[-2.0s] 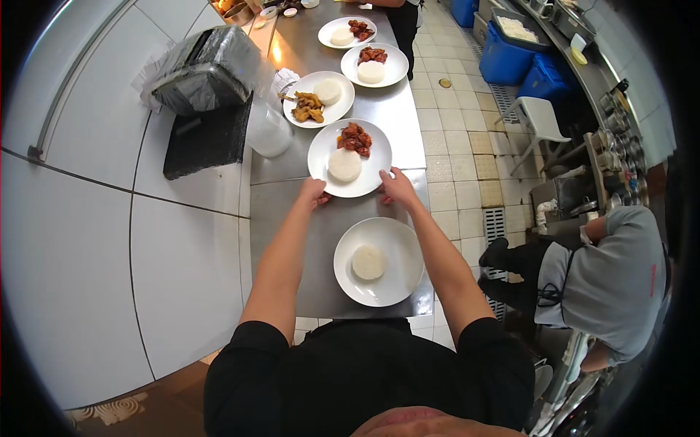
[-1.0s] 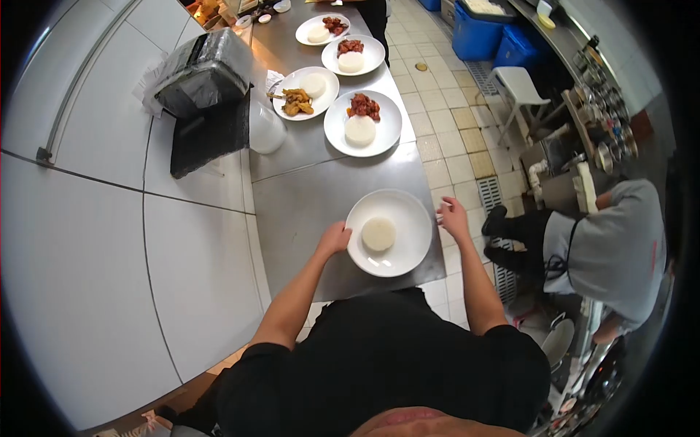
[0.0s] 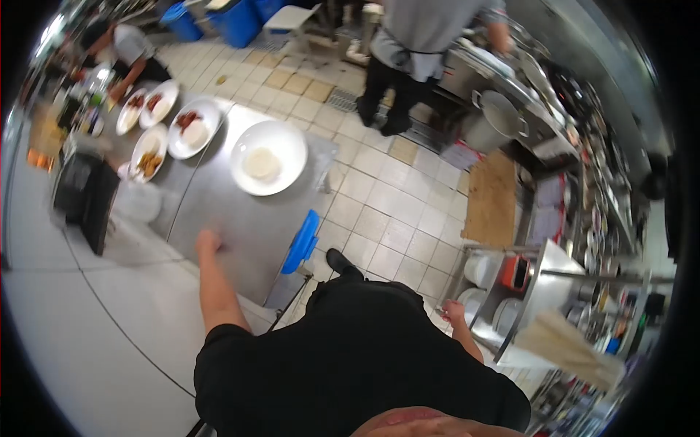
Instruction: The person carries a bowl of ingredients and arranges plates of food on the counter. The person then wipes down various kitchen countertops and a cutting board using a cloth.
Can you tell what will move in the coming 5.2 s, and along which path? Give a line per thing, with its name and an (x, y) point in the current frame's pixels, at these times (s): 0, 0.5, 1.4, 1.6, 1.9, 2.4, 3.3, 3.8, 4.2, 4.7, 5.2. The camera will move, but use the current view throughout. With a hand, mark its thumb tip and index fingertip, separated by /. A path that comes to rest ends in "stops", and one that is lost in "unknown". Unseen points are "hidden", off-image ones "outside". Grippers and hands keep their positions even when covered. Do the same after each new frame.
beige towel: (569, 347) (569, 347) (585, 323) (591, 319) (587, 297) (540, 326) stops
small steel bowl: hidden hidden (557, 342) (557, 342) (557, 342) (553, 334) (608, 328) (603, 331) stops
yellow cloth: hidden hidden (573, 357) (573, 357) (573, 357) (573, 357) (573, 357) (573, 357) (590, 367) (607, 333) (603, 338)
left hand: (221, 240)/(215, 242) (364, 262)/(358, 261) (437, 324)/(436, 320) (405, 323)/(399, 319) (488, 366)/(483, 362) (553, 335)/(548, 333) (607, 342)/(606, 339) (602, 351)/(601, 349) (579, 372)/(577, 373) (549, 384)/(548, 384) (555, 388)/(555, 387)
right hand: (447, 300)/(448, 302) (456, 338)/(452, 338) (576, 370)/(574, 372) (567, 367)/(565, 370) (547, 381)/(551, 376) (523, 424)/(523, 421) (550, 399)/(548, 398) (571, 368)/(577, 362) (592, 372)/(595, 367) (605, 343)/(610, 331) (603, 347)/(606, 339)

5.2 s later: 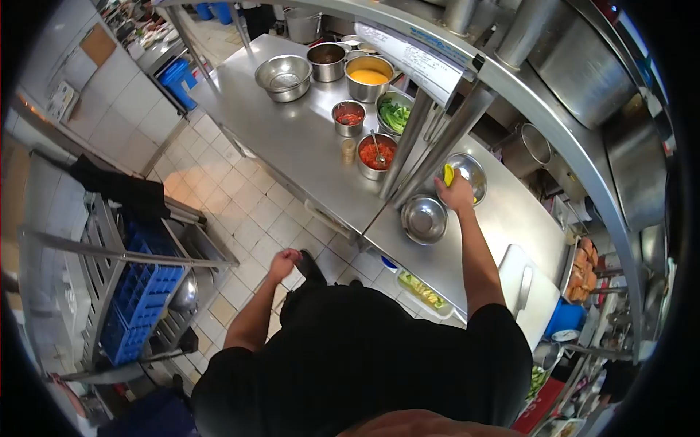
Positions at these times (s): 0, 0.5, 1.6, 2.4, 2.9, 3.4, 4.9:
yellow cloth: (448, 175) (473, 192) (280, 131) (253, 105) (249, 77) (200, 95) (197, 80)
left hand: (296, 253)/(299, 256) (262, 271)/(265, 272) (201, 252)/(205, 253) (194, 189)/(198, 192) (190, 233)/(191, 235) (158, 165)/(161, 167) (152, 107)/(153, 110)
right hand: (438, 179)/(457, 173) (470, 184)/(475, 177) (264, 116)/(280, 105) (242, 91)/(257, 80) (234, 68)/(243, 62) (189, 90)/(193, 79) (193, 68)/(195, 73)

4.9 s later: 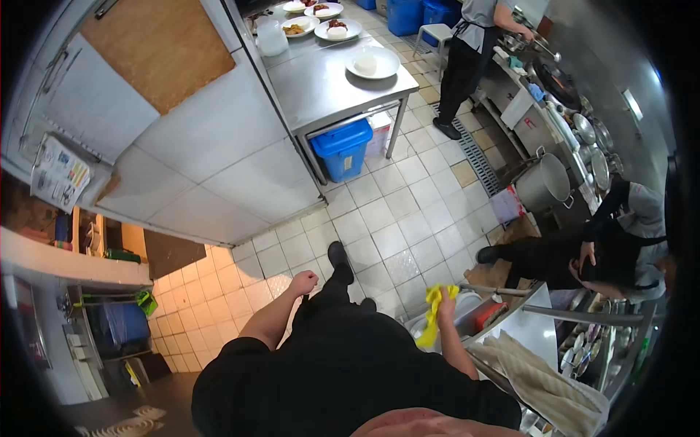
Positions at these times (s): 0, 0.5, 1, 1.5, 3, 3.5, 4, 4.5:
yellow cloth: (436, 311) (364, 133) (343, 85) (316, 60) (386, 253) (397, 309) (449, 372) (471, 382)
left hand: (317, 279)/(316, 282) (281, 208)/(279, 215) (275, 211)/(278, 219) (281, 207)/(282, 211) (272, 200)/(271, 200) (317, 178)/(314, 181) (294, 215)/(296, 217) (317, 247)/(312, 247)
right hand: (444, 287)/(438, 289) (374, 119)/(370, 123) (322, 84)/(340, 74) (299, 58)/(307, 49) (382, 253)/(391, 254) (398, 319)/(408, 317) (433, 368)/(452, 374) (465, 366)/(477, 377)

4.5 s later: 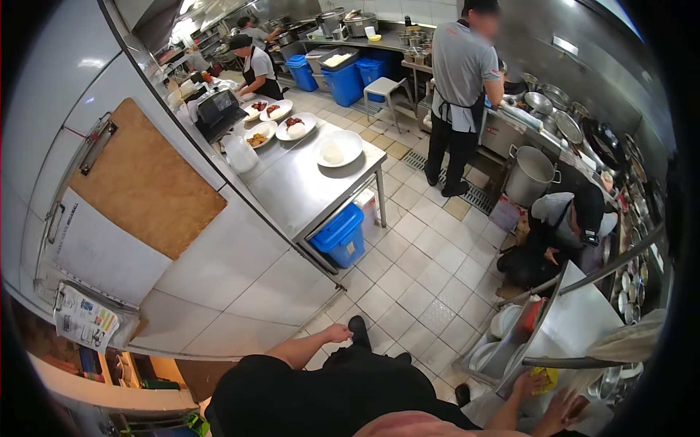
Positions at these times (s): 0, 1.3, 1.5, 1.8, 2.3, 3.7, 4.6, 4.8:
left hand: (353, 334)/(348, 336) (314, 298)/(316, 300) (328, 296)/(328, 299) (348, 293)/(346, 296) (347, 293)/(345, 295) (360, 284)/(358, 287) (344, 296)/(342, 297) (353, 291)/(350, 292)
right hand: (530, 370)/(546, 372) (592, 317)/(600, 327) (490, 337)/(493, 338) (445, 372)/(448, 372) (472, 323)/(476, 322) (442, 316)/(442, 319) (441, 329)/(441, 335) (436, 333)/(437, 341)

